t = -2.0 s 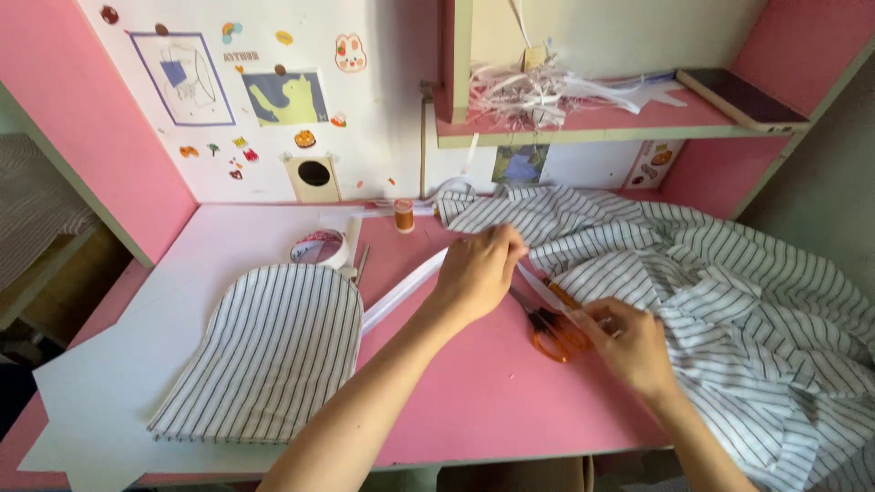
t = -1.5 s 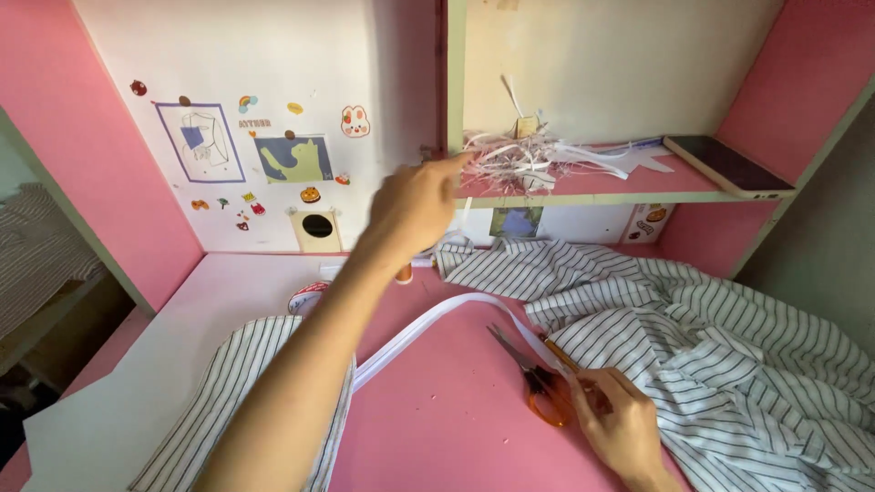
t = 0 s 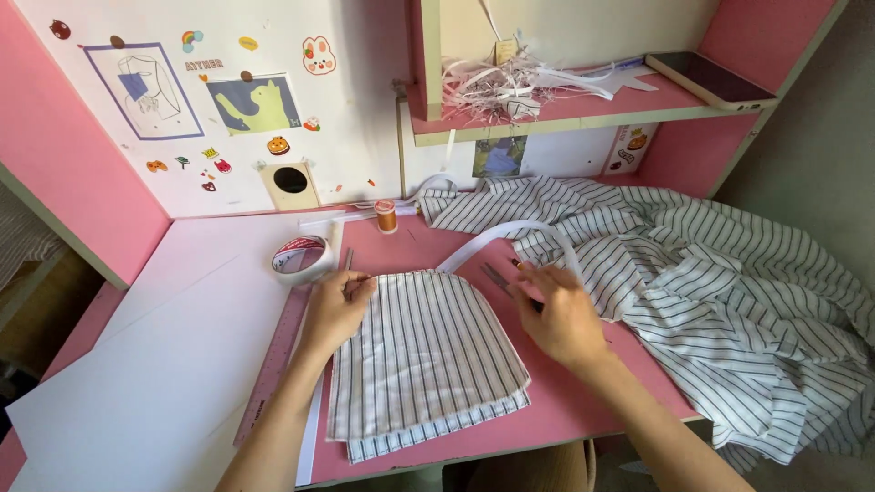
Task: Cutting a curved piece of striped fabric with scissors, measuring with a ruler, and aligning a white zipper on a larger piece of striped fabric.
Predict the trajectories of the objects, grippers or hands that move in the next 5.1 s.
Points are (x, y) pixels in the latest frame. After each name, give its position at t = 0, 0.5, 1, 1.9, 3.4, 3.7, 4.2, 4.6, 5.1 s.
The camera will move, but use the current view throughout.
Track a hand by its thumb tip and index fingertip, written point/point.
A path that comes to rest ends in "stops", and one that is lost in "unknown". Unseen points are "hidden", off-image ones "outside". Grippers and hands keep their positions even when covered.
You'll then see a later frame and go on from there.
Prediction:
white zipper: (503, 228) (508, 226) (508, 226) (474, 244) (412, 262) (406, 285) (404, 284) (422, 291) (422, 291)
curved striped fabric pieces: (424, 355) (423, 359) (437, 304) (193, 300) (209, 297) stops
large striped fabric: (690, 294) (690, 294) (690, 294) (690, 294) (690, 294) (690, 294) (690, 294) (695, 280) (686, 272)
left hand: (375, 285)/(369, 282) (361, 291)/(356, 298) (397, 327)/(404, 280) (289, 237)/(254, 205) (361, 170)/(377, 158) (330, 182)/(352, 183) (327, 168)/(313, 168) (418, 227)/(422, 203) (507, 271)/(479, 212)
right hand: (514, 291)/(517, 279) (483, 311)/(485, 299) (528, 278)/(506, 278) (554, 275)/(553, 279) (523, 374)/(510, 377) (502, 398)/(505, 401) (511, 396)/(519, 387) (591, 291)/(600, 261) (596, 194)/(577, 195)

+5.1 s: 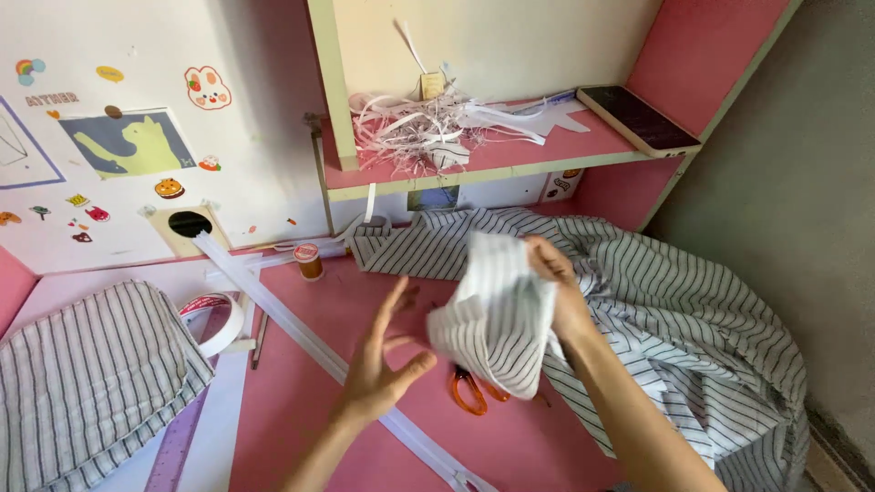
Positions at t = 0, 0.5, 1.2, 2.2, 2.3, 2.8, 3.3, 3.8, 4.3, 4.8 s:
white zipper: (332, 364) (332, 364) (332, 364) (332, 364) (332, 364) (332, 364) (254, 309) (253, 300) (156, 339) (219, 364)
large striped fabric: (622, 321) (621, 334) (576, 328) (544, 362) (551, 365) (558, 367) (553, 359) (557, 366) stops
left hand: (437, 356)/(405, 280) (389, 313)/(396, 305) (310, 224)/(309, 222) (249, 273)/(264, 258) (235, 286)/(258, 266) (245, 316)/(247, 298) (235, 284)/(232, 269) (217, 286)/(246, 273) (149, 220)/(119, 192) (182, 184)/(164, 143)
right hand: (531, 251)/(513, 250) (565, 231)/(550, 241) (610, 306)/(586, 298) outside outside (448, 423)/(439, 369) (438, 461)/(420, 403) (415, 480)/(394, 416) (359, 440)/(359, 382) (393, 482)/(402, 408)

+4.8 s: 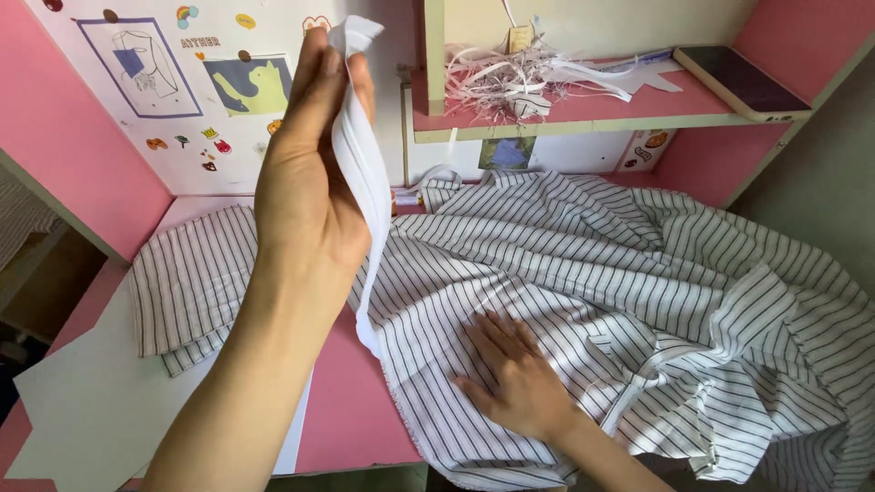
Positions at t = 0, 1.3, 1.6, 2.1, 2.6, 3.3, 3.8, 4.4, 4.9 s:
white zipper: (366, 184) (440, 348) (439, 337) (429, 331) (436, 340) (448, 341) stops
large striped fabric: (615, 314) (623, 317) (623, 317) (623, 317) (623, 317) (616, 312) (612, 299) (571, 275) (569, 284)
left hand: (335, 70)/(321, 40) (383, 243)/(385, 233) (401, 241)/(389, 221) (373, 224)/(374, 208) (379, 262)/(383, 244) (399, 270)/(368, 237) (398, 259)/(381, 231) (397, 250)/(381, 225) (383, 241)/(383, 216)
right hand: (452, 379)/(465, 323) (469, 411)/(461, 398) (474, 389)/(457, 373) (479, 385)/(440, 357) (485, 434)/(455, 404) (502, 405)/(514, 430) (430, 266)/(419, 256) (456, 176)/(476, 177) (404, 264)/(394, 249)

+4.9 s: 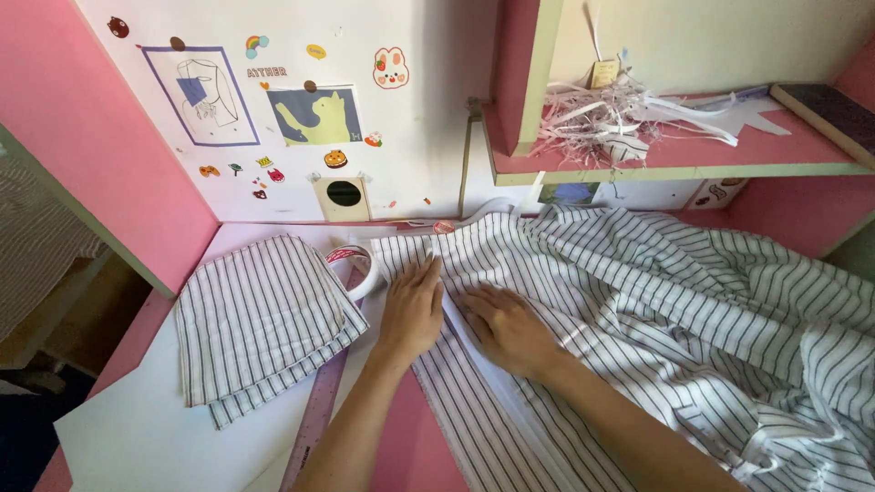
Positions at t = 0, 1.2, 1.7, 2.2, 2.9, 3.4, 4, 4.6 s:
white zipper: (499, 385) (475, 360) (477, 369) (499, 387) (499, 387) (505, 404) (519, 443) (517, 433)
large striped fabric: (656, 348) (672, 349) (683, 364) (698, 374) (696, 384) (711, 411) (724, 448) (719, 441)
left hand: (441, 286)/(440, 257) (415, 240)/(409, 232) (404, 229)/(386, 241) (377, 200)/(352, 196) (493, 373)/(486, 324) (499, 375)/(489, 323) stops
right hand: (469, 317)/(456, 298) (455, 325)/(443, 300) (488, 398)/(471, 348) (488, 402)/(476, 358) (524, 372)/(507, 342) outside outside outside

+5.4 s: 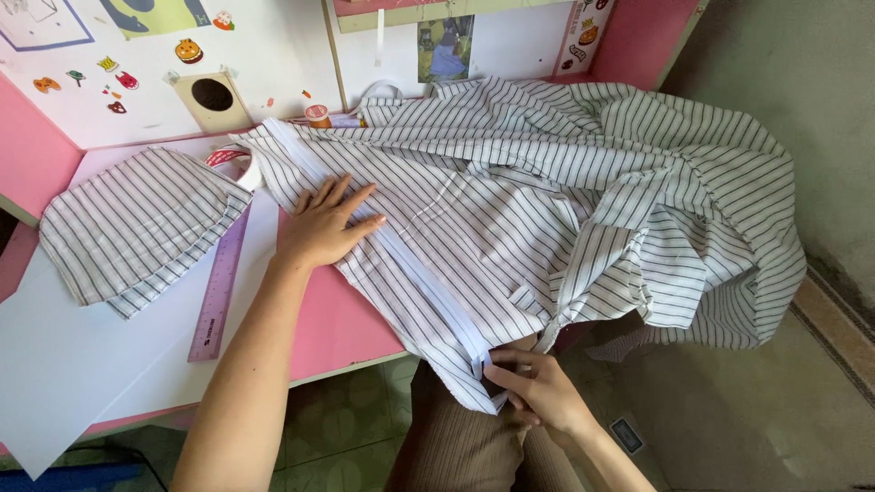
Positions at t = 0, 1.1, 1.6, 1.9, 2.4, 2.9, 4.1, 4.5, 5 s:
white zipper: (394, 249) (430, 250) (395, 265) (382, 262) (387, 268) (384, 259) (389, 256) stops
large striped fabric: (547, 219) (566, 215) (571, 214) (560, 204) (548, 218) (557, 210) stops
left hand: (382, 217)/(374, 184) (389, 199)/(401, 204) (279, 133)/(303, 129) (267, 144)/(295, 131) (364, 195)/(379, 179) (489, 346)/(494, 327) (517, 374)/(502, 349) (499, 377)/(492, 354) (486, 373)/(488, 368)
right hand: (487, 370)/(482, 361) (555, 389)/(546, 374) unknown

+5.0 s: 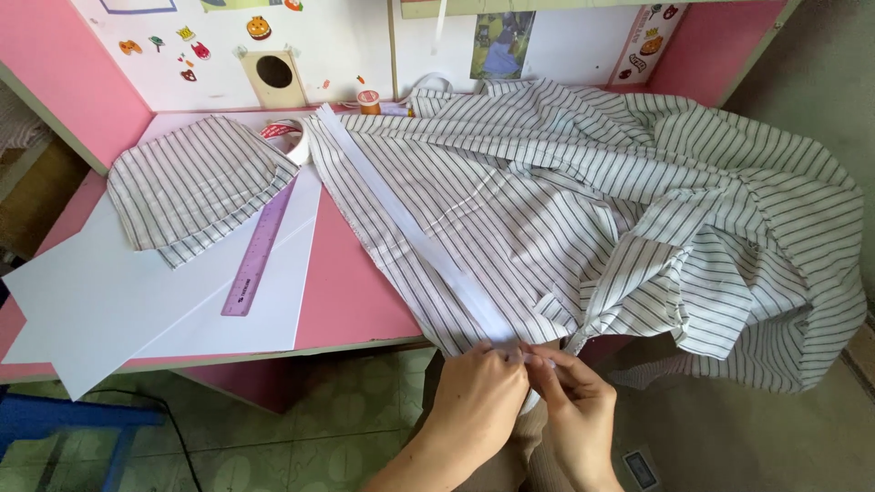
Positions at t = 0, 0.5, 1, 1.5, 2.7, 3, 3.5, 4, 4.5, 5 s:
curved striped fabric pieces: (198, 187) (198, 187) (198, 187) (158, 178) (173, 170) stops
large striped fabric: (595, 219) (595, 225) (587, 215) (587, 215) (544, 183) (522, 176) (520, 172) (543, 188) (554, 192) (542, 171)
white tape roll: (286, 139) (286, 139) (286, 139) (261, 123) (247, 117) stops
left hand: (503, 369)/(505, 365) (459, 270)/(466, 250) (328, 157)/(321, 131) (295, 125)/(280, 107) (350, 146)/(329, 128) (349, 147)/(333, 127) (340, 143)/(330, 124) (346, 148)/(334, 126) (349, 134)/(342, 116) (351, 149)/(351, 132)
right hand: (537, 363)/(532, 347) (534, 366)/(532, 357) (445, 250)/(441, 236) (379, 205)/(383, 176) (361, 124)/(356, 123) (348, 126)/(342, 115) (351, 121)/(339, 116) (387, 168)/(380, 144) (396, 162)/(390, 144) (387, 176)/(390, 155)

